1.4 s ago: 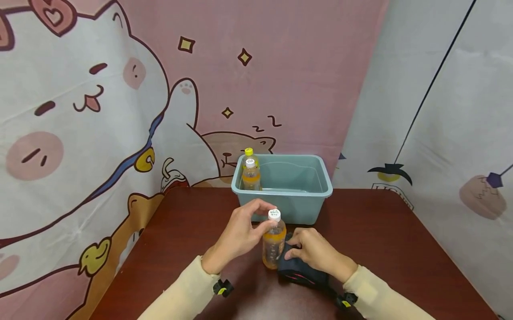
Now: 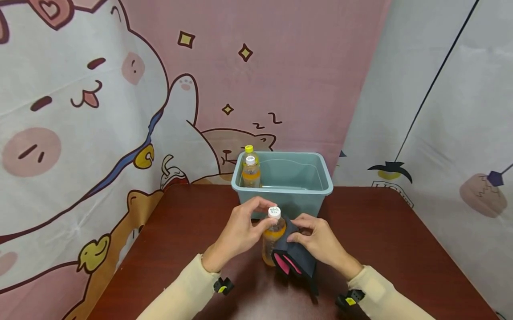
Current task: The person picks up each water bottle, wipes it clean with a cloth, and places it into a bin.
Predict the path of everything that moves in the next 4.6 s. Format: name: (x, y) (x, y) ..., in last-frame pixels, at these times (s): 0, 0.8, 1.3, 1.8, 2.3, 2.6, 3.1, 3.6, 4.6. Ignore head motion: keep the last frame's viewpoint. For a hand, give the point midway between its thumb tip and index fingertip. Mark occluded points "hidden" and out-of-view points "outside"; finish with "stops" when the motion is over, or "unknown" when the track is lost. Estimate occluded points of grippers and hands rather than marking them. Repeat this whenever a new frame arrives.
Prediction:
dark gray and pink cloth: (294, 252) (289, 242) (291, 241) (298, 248) (301, 261) (301, 264) (302, 264) (301, 260) (297, 241)
right hand: (290, 234) (286, 219) (288, 223) (291, 236) (290, 251) (290, 256) (289, 253) (289, 244) (288, 222)

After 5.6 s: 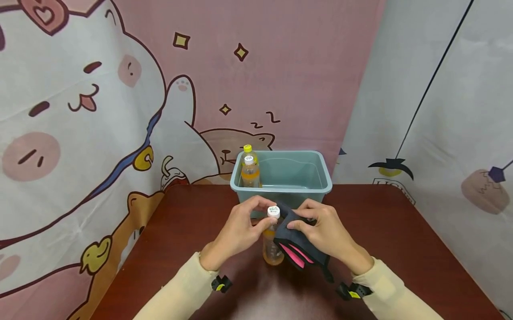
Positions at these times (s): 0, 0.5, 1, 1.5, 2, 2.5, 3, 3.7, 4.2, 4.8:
clear bottle with white cap and orange label: (272, 236) (271, 233) (259, 212) (255, 181) (261, 151) (272, 147) (272, 159) (271, 170) stops
dark gray and pink cloth: (300, 238) (307, 240) (313, 244) (313, 247) (312, 248) (313, 248) (314, 248) (315, 251) stops
left hand: (281, 215) (278, 208) (263, 181) (258, 142) (263, 118) (281, 124) (281, 140) (276, 152) (276, 151) (273, 149)
right hand: (293, 222) (303, 223) (308, 226) (305, 230) (305, 232) (307, 232) (308, 232) (307, 234) stops

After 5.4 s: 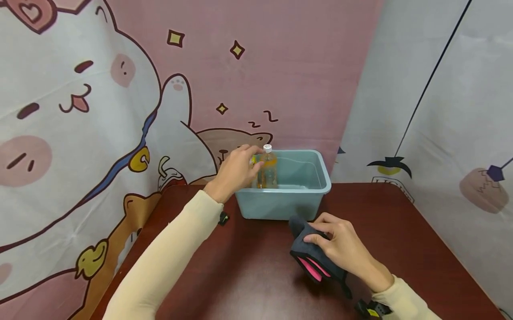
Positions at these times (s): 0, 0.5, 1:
dark gray and pink cloth: (317, 251) (322, 238) (321, 233)
left hand: (270, 158) (268, 184) (262, 210)
right hand: (310, 234) (317, 223) (314, 222)

